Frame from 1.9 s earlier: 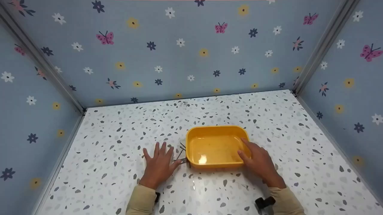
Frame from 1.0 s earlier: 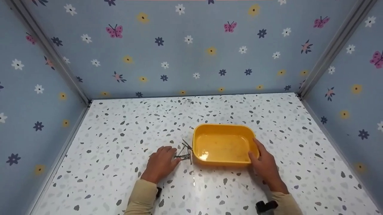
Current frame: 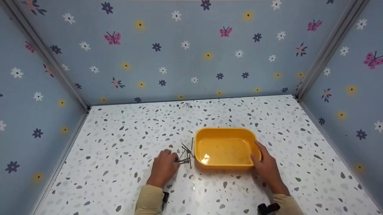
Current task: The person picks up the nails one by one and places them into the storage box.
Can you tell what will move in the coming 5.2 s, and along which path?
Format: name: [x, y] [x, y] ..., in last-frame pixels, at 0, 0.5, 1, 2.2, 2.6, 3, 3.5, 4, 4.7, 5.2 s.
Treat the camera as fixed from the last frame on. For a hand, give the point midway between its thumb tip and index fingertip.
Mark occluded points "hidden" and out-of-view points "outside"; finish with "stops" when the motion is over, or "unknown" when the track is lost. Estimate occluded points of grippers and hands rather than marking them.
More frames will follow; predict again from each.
thin metal nail: hidden hidden hidden hidden hidden [179, 153] [179, 149] [179, 144] [184, 143] [192, 142]
left hand: [175, 159] [177, 159] [173, 156] [172, 155] [172, 155] [171, 154] [171, 150] [174, 145] [181, 145] [190, 142]

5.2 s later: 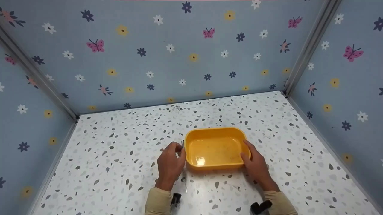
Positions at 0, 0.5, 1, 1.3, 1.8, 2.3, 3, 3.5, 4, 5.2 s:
thin metal nail: [181, 145] [200, 150] [211, 152] [215, 152] [219, 152] [226, 150] [230, 151] [230, 155] [231, 159] hidden
left hand: [179, 145] [196, 151] [206, 154] [209, 154] [214, 153] [219, 150] [222, 151] [220, 153] [220, 154] [223, 154]

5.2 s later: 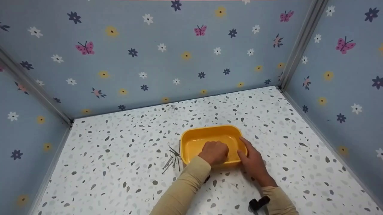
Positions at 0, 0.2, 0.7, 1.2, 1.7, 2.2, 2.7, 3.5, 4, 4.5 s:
left hand: [219, 152] [220, 153] [218, 147] [214, 152] [210, 154] [197, 152] [188, 148] [173, 147] [173, 154] [173, 160]

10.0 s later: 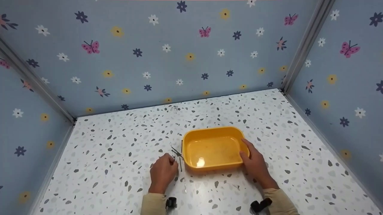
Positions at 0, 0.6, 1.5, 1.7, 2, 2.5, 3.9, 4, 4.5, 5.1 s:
thin metal nail: [175, 158] [175, 157] [175, 157] [175, 156] [176, 157] [176, 157] [173, 155] [173, 155] [171, 152] [170, 151]
left hand: [170, 160] [170, 159] [171, 158] [171, 158] [172, 157] [173, 157] [170, 154] [170, 153] [169, 151] [168, 148]

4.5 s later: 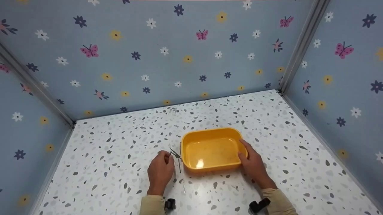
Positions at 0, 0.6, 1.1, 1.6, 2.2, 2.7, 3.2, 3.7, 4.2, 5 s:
thin metal nail: [170, 154] [169, 152] [171, 151] [173, 151] [175, 151] [182, 150] [192, 151] [206, 157] [215, 158] [214, 154]
left hand: [168, 153] [166, 150] [169, 150] [170, 150] [173, 149] [180, 148] [190, 148] [201, 153] [209, 154] [211, 151]

